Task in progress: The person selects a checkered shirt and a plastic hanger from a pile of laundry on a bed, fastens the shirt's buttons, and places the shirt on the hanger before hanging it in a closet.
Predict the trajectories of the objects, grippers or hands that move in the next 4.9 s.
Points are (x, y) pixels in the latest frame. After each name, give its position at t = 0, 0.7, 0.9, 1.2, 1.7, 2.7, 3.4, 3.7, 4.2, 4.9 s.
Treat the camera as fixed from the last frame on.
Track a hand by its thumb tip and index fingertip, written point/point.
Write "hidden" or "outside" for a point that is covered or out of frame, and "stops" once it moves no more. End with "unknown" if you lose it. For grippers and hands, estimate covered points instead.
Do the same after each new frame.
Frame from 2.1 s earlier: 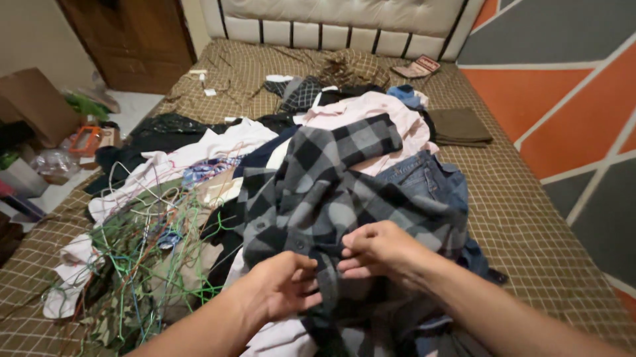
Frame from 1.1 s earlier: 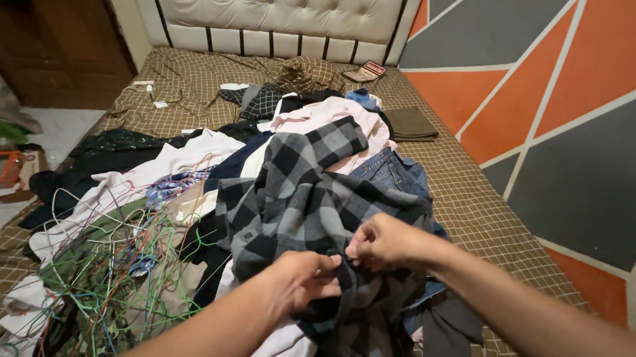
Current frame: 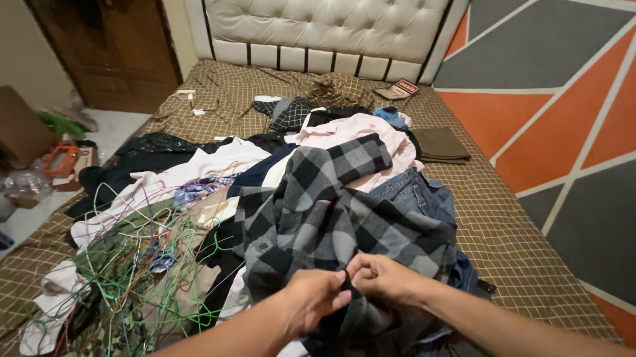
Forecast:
grey and black checkered shirt: (338, 238) (362, 239) (359, 238) (347, 239) (337, 244) (351, 244) (350, 241) (350, 233) (335, 242) (311, 234)
left hand: (341, 275)/(343, 279) (342, 303)/(349, 309) (342, 303)/(344, 303) (333, 300)/(339, 299) (333, 293)/(328, 296) (332, 328)/(339, 319) (339, 294)/(342, 278) (335, 265)/(342, 270) (332, 260)/(337, 258) (331, 257)/(327, 266)
right hand: (353, 287)/(349, 279) (350, 299)/(345, 287) (352, 283)/(353, 278) (349, 291)/(355, 291) (338, 284)/(351, 296) (345, 295)/(341, 281) (356, 286)/(357, 277) (343, 265)/(343, 259) (341, 249)/(346, 244) (334, 279)/(351, 275)

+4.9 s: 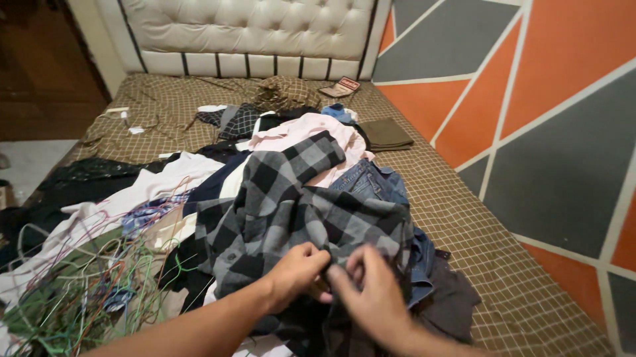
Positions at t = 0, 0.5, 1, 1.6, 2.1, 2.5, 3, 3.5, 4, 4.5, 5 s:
grey and black checkered shirt: (303, 236) (282, 228) (282, 231) (320, 221) (335, 231) (330, 238) (331, 233) (325, 233) (328, 226) (329, 216) (329, 215)
left hand: (325, 255)/(322, 264) (300, 294)/(288, 300) (339, 305)/(340, 286) (371, 284)/(368, 278) (372, 250)/(371, 243) (363, 240)/(364, 230) (363, 250)/(361, 241) (367, 256)/(377, 245) (379, 233)/(377, 227) (376, 237)/(373, 238) (386, 254)/(377, 239)
right hand: (332, 276)/(347, 269) (346, 320)/(348, 305) (351, 302)/(352, 304) (374, 284)/(373, 279) (375, 244)/(379, 251) (370, 236)/(373, 242) (369, 249)/(372, 255) (374, 255)/(378, 255) (389, 235)/(387, 233) (384, 237)/(377, 244) (387, 239)/(382, 249)

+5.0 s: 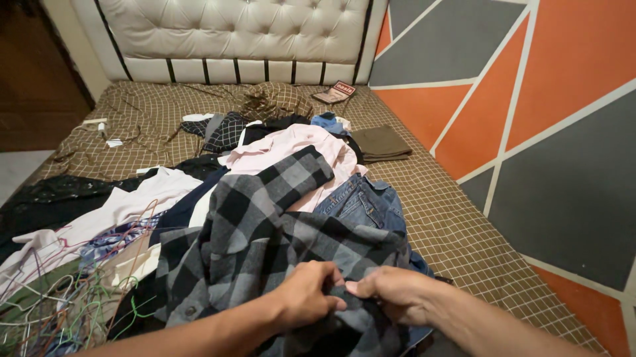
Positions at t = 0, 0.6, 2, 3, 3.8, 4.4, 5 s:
grey and black checkered shirt: (283, 258) (273, 255) (271, 262) (265, 264) (278, 266) (285, 271) (276, 278)
left hand: (344, 305)/(337, 285) (346, 274)/(341, 282) (357, 311)/(345, 292) (349, 289)/(354, 262) (357, 294)/(367, 295) (377, 316)/(365, 288) (335, 318)/(336, 310)
right hand: (348, 285)/(344, 296) (343, 252)/(342, 266) outside (390, 321)/(392, 325) (387, 311)/(386, 302) (375, 299)/(375, 300) (346, 308)/(346, 304)

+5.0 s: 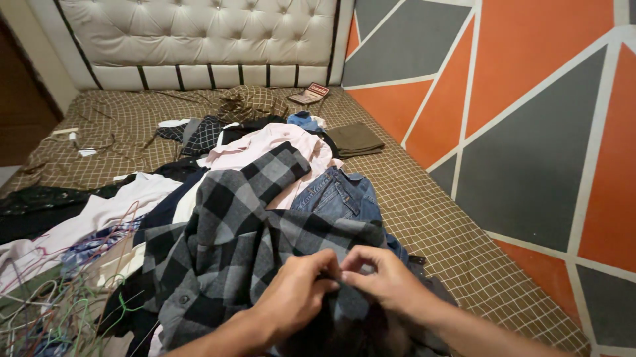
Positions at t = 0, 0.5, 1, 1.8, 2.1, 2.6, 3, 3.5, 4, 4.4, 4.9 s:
grey and black checkered shirt: (273, 258) (262, 257) (283, 249) (297, 270) (301, 277) (291, 283) (283, 286) (294, 269) (303, 260) (322, 251) (316, 256)
left hand: (333, 285)/(333, 278) (315, 289)/(311, 282) (320, 274)/(317, 268) (330, 240)/(326, 236) (328, 241)/(325, 233) (328, 246)/(325, 241) (325, 266)/(322, 257) (346, 261)/(353, 249) (360, 248)/(353, 247) (366, 243)/(362, 250) (366, 243)/(366, 247)
right hand: (342, 278)/(341, 275) (327, 288)/(318, 273) (333, 270)/(333, 255) (342, 241)/(339, 244) (344, 233)/(342, 236) (342, 237)/(338, 240) (343, 258)/(337, 259) (362, 252)/(348, 258) (369, 258)/(358, 263) (379, 247)/(369, 252) (374, 239)/(375, 248)

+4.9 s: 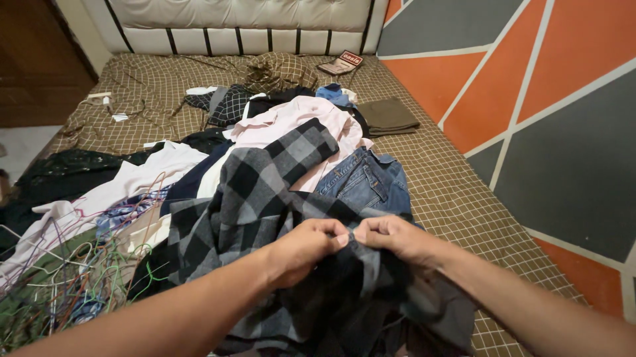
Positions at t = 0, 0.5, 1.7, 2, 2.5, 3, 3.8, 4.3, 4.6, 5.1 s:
grey and black checkered shirt: (293, 248) (290, 253) (325, 266) (305, 286) (308, 304) (306, 302) (339, 182) (323, 208) (348, 178) (365, 134)
beige plastic hanger: hidden hidden hidden hidden (268, 215) (282, 204) outside outside outside outside
left hand: (349, 239)/(349, 244) (351, 256)/(361, 268) outside (223, 352)/(175, 321) (271, 286)/(274, 271) (259, 277)/(256, 252) (310, 29)/(296, 35) (323, 11)/outside outside outside
right hand: (359, 236)/(360, 245) (368, 239)/(381, 256) (269, 243)/(252, 232) (287, 225)/(266, 218) (337, 206)/(336, 189) (344, 198)/(349, 201) (462, 5)/(443, 17) outside outside outside

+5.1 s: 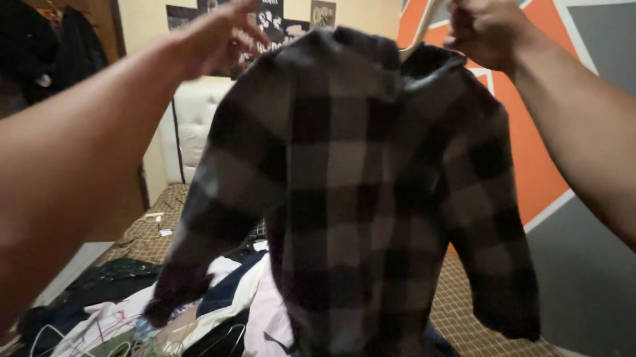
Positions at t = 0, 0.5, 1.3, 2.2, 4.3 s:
grey and black checkered shirt: (358, 193) (384, 218) (339, 295) (314, 219) outside
beige plastic hanger: (410, 48) (393, 71) (319, 230) (326, 80) hidden
left hand: (262, 13)/(271, 51) (361, 91)/(354, 88) (309, 273)/(313, 266) (296, 111)/(308, 72) unknown
right hand: outside/(470, 14) (418, 12)/(419, 36) (374, 205)/(369, 212) (344, 30)/(351, 59) unknown

